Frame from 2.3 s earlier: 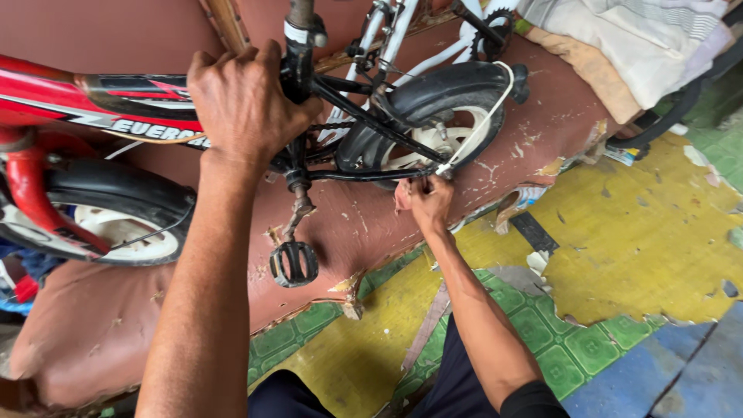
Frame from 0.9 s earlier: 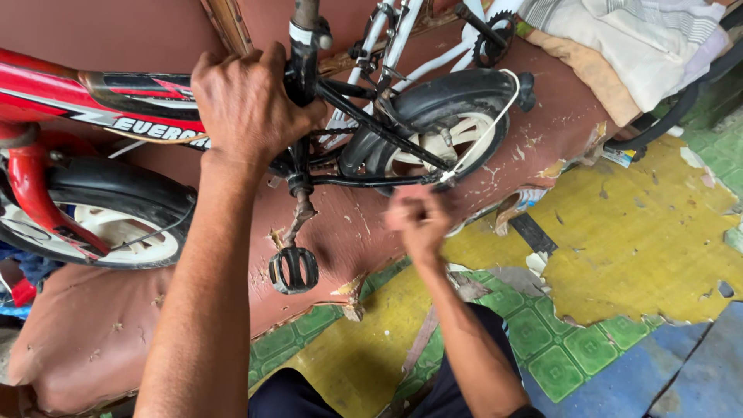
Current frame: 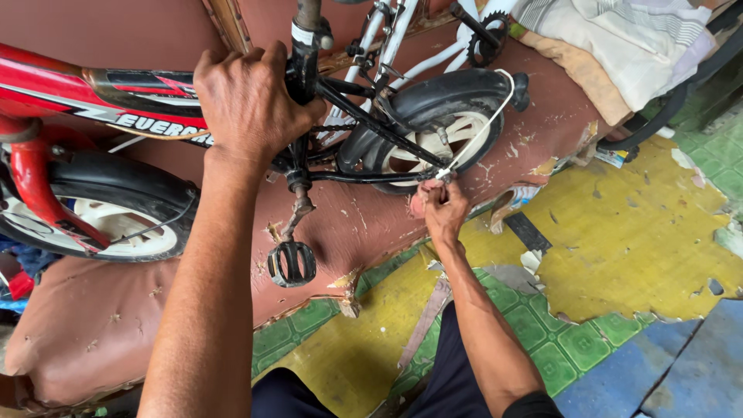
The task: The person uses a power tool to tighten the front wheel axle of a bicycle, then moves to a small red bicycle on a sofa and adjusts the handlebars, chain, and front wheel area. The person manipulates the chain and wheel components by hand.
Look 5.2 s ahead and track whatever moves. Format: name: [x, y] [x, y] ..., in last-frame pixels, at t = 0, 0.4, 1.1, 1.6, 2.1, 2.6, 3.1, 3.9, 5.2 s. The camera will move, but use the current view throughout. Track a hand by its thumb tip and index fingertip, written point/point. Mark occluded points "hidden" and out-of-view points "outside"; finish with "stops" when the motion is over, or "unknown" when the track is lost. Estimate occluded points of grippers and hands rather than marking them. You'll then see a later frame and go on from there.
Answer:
small red child's bicycle: [176, 123] [168, 138] [175, 126] [178, 123] [178, 127] [160, 136] [176, 128] [178, 129] [151, 139]
pink cleaning rag: [424, 197] [398, 194] [427, 191] [431, 192] [387, 194] [386, 190] [413, 196] [395, 201] [455, 164]
left hand: [312, 100]/[275, 73] [310, 109]/[269, 85] [311, 100]/[277, 72] [311, 98]/[278, 74] [314, 100]/[277, 74] [317, 114]/[267, 84] [313, 105]/[278, 77] [312, 102]/[277, 76] [317, 127]/[260, 79]
right hand: [424, 186]/[422, 184] [413, 172]/[417, 176] [416, 192]/[413, 190] [428, 187]/[429, 182] [403, 180]/[402, 175] [404, 166]/[407, 165] [408, 191]/[406, 192] [401, 196]/[399, 196] [454, 169]/[463, 155]

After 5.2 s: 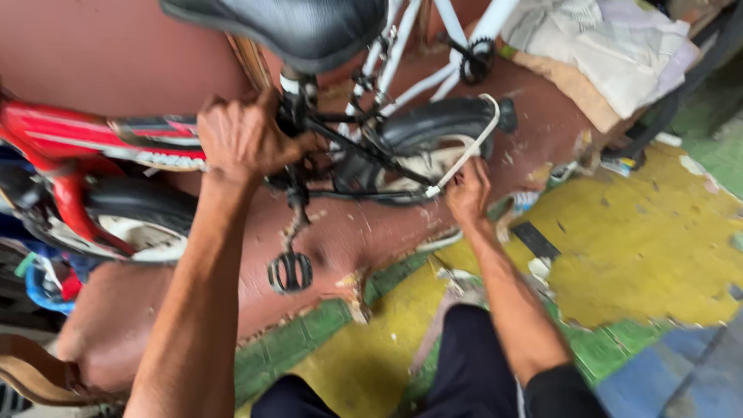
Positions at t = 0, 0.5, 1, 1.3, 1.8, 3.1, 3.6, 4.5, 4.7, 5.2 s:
small red child's bicycle: [186, 156] [203, 148] [208, 149] [213, 146] [205, 136] [256, 143] [258, 139] [248, 148] [255, 149] [254, 150]
pink cleaning rag: [453, 174] [405, 209] [390, 213] [369, 222] [300, 99] [245, 216] [173, 249] [167, 247] [187, 249] [193, 253]
left hand: [322, 142]/[274, 105] [319, 125]/[287, 106] [320, 123]/[292, 99] [335, 126]/[292, 86] [298, 82]/[282, 75] [216, 229]/[237, 219] [182, 260]/[176, 254] [199, 261]/[184, 243] [199, 266]/[192, 251] [215, 260]/[204, 246]
right hand: [452, 179]/[459, 166] [402, 203]/[404, 206] [394, 200]/[395, 204] [381, 210]/[380, 210] [307, 108]/[305, 88] [219, 101]/[263, 112] [223, 111]/[268, 109] [214, 121]/[247, 110] [220, 121]/[253, 110] [216, 123]/[245, 110]

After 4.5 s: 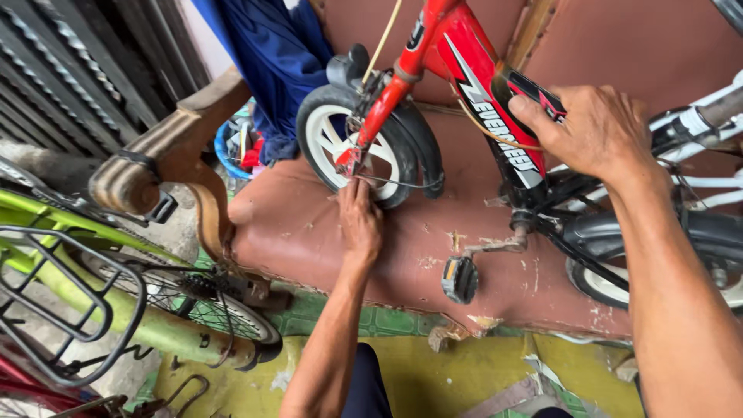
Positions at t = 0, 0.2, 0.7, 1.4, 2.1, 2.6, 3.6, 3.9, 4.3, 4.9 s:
pink cleaning rag: [352, 175] [359, 185] [363, 193] [383, 195] [288, 129] [304, 150] [324, 180] [367, 202] [354, 193] [382, 198]
left hand: [366, 203]/[366, 181] [358, 206]/[362, 190] [375, 210]/[375, 193] [366, 204]/[368, 196] [306, 143]/[301, 131] [320, 163]/[325, 164] [347, 188]/[347, 188] [359, 202]/[359, 193] [335, 177]/[337, 170] [368, 183]/[373, 187]

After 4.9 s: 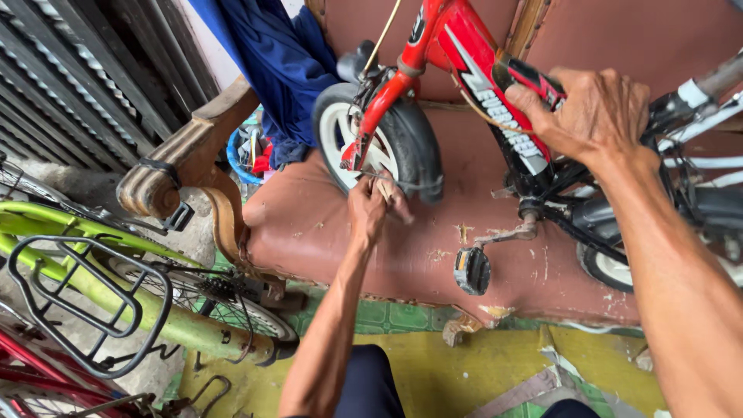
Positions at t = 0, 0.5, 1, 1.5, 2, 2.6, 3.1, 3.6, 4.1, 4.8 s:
small red child's bicycle: [522, 137] [524, 139] [523, 139] [525, 138] [526, 139] [525, 136] [548, 141] [540, 140] stops
pink cleaning rag: [392, 195] [343, 186] [344, 175] [327, 132] [343, 172] [375, 188] [396, 189] [341, 145] [367, 180] [382, 175]
left hand: [378, 181]/[383, 184] [334, 177]/[331, 179] [353, 186]/[356, 177] [343, 153]/[339, 135] [345, 177]/[346, 172] [378, 192]/[385, 185] [402, 194]/[404, 196] [344, 167]/[343, 152] [369, 190]/[370, 177] [379, 194]/[383, 172]
right hand: [512, 98]/[546, 93] [521, 103]/[557, 95] [518, 98]/[555, 91] [520, 98]/[561, 88] [519, 99]/[559, 94] [516, 103]/[555, 96] [541, 98]/[587, 92] [533, 103]/[579, 94] [535, 106]/[579, 99] [530, 106]/[579, 101]

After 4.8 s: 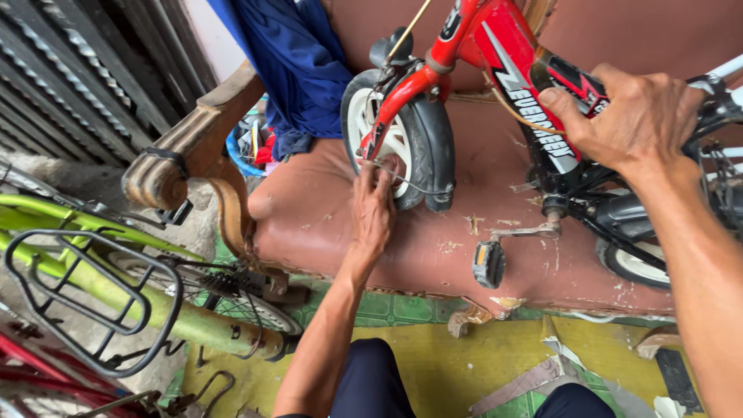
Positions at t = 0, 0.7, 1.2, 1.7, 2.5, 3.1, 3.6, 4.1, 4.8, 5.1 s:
pink cleaning rag: [388, 167] [316, 166] [319, 104] [292, 132] [308, 152] [367, 186] [380, 207] [384, 206] [342, 201] [333, 155]
left hand: [385, 186]/[389, 163] [332, 179]/[338, 168] [351, 94]/[339, 82] [335, 130]/[314, 125] [333, 168]/[329, 149] [385, 198]/[390, 190] [364, 177]/[353, 170] [391, 172]/[379, 176] [320, 185]/[307, 183] [331, 168]/[333, 153]

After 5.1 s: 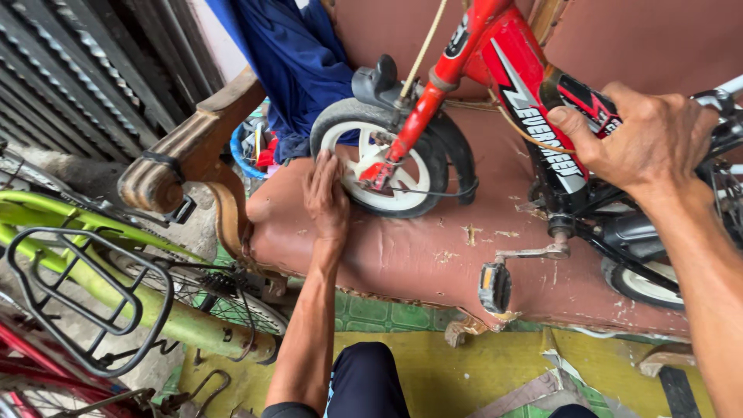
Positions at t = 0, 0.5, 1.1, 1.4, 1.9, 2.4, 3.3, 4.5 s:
pink cleaning rag: [334, 160] [347, 160] [351, 185] [385, 202] [397, 187] [394, 212] [330, 136] [353, 148]
left hand: [332, 173]/[334, 158] [347, 164]/[344, 147] [355, 190]/[354, 185] [385, 201]/[381, 194] [398, 195]/[398, 187] [389, 209]/[393, 199] [326, 137]/[319, 134] [348, 151]/[342, 163]

